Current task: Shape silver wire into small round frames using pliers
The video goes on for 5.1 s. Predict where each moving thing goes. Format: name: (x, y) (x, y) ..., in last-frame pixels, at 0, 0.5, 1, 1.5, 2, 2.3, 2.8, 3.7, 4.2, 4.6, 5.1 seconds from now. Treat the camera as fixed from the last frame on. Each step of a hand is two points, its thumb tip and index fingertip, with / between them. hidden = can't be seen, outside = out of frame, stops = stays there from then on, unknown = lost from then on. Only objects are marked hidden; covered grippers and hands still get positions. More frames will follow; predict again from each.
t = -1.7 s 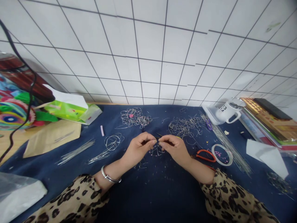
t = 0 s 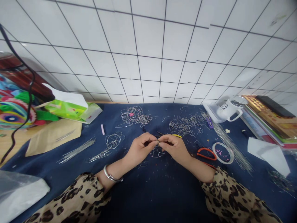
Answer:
left hand: (157, 142)/(156, 144) (156, 141)/(156, 143) (154, 138)/(154, 141) (153, 137)/(153, 139) (154, 138)/(155, 140) (153, 137)/(153, 141) (154, 140)/(155, 140) (153, 140)/(154, 140) (154, 139)/(155, 140) (153, 136)/(153, 139) (152, 137)/(152, 139)
right hand: (161, 144)/(159, 141) (161, 143)/(159, 140) (162, 143)/(160, 136) (162, 143)/(159, 143) (162, 143)/(159, 144) (161, 144)/(158, 144) (162, 143)/(160, 144) (160, 144)/(159, 147) (161, 144)/(160, 147) (162, 145)/(159, 144) (190, 164)/(189, 151)

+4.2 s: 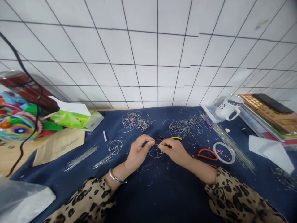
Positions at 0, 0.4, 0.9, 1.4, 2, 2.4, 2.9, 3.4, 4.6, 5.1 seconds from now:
round silver wire frame with beads: (156, 151) (154, 150) (153, 153) (153, 158) (142, 174) (138, 173) (136, 177) (138, 178) (139, 179) (141, 176)
yellow-and-black handled pliers: (170, 138) (170, 138) (170, 138) (170, 138) (167, 144) (170, 153) (163, 165) (162, 166) (161, 168) (163, 165)
left hand: (154, 142)/(155, 143) (152, 140)/(153, 142) (152, 140)/(152, 142) (152, 142)/(152, 143) (141, 158)/(141, 161) (136, 159)/(137, 162) (137, 160)/(140, 159) (138, 163)/(141, 163) (140, 165)/(143, 166) (143, 165)/(143, 158)
right hand: (161, 147)/(160, 150) (161, 147)/(159, 146) (191, 165)/(189, 152) (194, 162)/(191, 154) (169, 149)/(170, 144) (167, 159)/(163, 149) (161, 173)/(161, 165) (159, 175)/(160, 166) (158, 175)/(160, 170) (161, 170)/(161, 167)

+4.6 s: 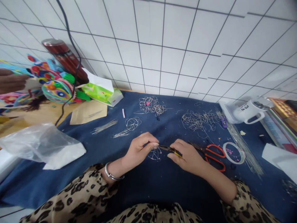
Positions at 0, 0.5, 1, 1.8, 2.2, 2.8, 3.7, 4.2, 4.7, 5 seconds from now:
left hand: (156, 142)/(159, 144) (159, 143)/(159, 138) (159, 145)/(159, 145) (160, 143)/(159, 145) (160, 143)/(159, 142) (160, 143)/(159, 145) (159, 147)/(159, 148) stops
right hand: (170, 155)/(171, 152) (172, 152)/(172, 150) (171, 151)/(172, 148) (170, 149)/(170, 147) (170, 150)/(170, 146) (172, 150)/(173, 146) (173, 150)/(175, 147) (173, 150)/(176, 149) (171, 151)/(173, 147) (170, 151)/(173, 148)

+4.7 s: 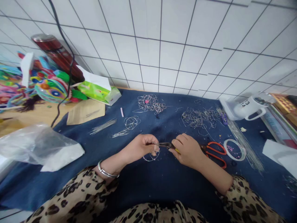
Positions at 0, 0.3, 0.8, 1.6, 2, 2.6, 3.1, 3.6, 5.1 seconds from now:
round silver wire frame with beads: (151, 152) (151, 152) (152, 150) (150, 151) (150, 152) (150, 153) (150, 154) (150, 153) (156, 148)
yellow-and-black handled pliers: (171, 147) (171, 146) (172, 147) (172, 147) (168, 147) (168, 149) (168, 149) (170, 149) (166, 141)
left hand: (159, 147)/(159, 148) (159, 147)/(159, 147) (159, 143)/(159, 145) (158, 145)/(158, 147) (158, 145)/(158, 148) (159, 147)/(157, 149) (159, 148)/(157, 150) (159, 146)/(158, 149) (157, 139)/(158, 140)
right hand: (171, 149)/(174, 146) (171, 150)/(174, 147) (170, 150)/(173, 149) (171, 151)/(173, 148) (171, 150)/(174, 147) (170, 151)/(174, 149) (171, 151)/(175, 150) (169, 151)/(173, 150) (161, 149)/(163, 149)

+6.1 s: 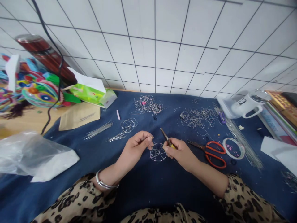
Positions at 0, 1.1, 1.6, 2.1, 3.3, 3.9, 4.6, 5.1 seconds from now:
yellow-and-black handled pliers: (169, 141) (168, 143) (166, 147) (168, 147) (163, 150) (163, 149) (166, 149) (172, 144)
left hand: (152, 138)/(153, 139) (157, 148)/(162, 148) (157, 147)/(160, 147) (156, 146)/(158, 147) (156, 149)/(160, 149) (158, 149)/(160, 148) (158, 153)/(162, 149) (157, 152)/(161, 149)
right hand: (165, 147)/(165, 149) (164, 150)/(163, 150) (167, 154)/(162, 144) (165, 154)/(162, 145) (161, 154)/(161, 147) (163, 153)/(161, 145) (168, 153)/(163, 144) (170, 147)/(167, 141)

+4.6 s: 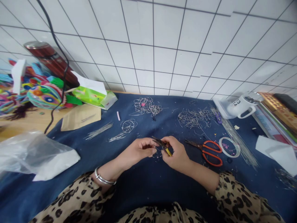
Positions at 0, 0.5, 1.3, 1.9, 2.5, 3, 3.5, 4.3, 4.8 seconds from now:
yellow-and-black handled pliers: (164, 147) (169, 142) (165, 146) (167, 143) (169, 141) (170, 140) (171, 141) (171, 141) (172, 139)
left hand: (156, 150)/(160, 147) (155, 149)/(160, 147) (156, 150)/(160, 147) (155, 149)/(159, 147) (153, 144)/(155, 141) stops
right hand: (166, 151)/(161, 142) (168, 145)/(165, 139) (164, 151)/(163, 144) (166, 148)/(163, 142) (168, 147)/(165, 136) (166, 146)/(166, 137) stops

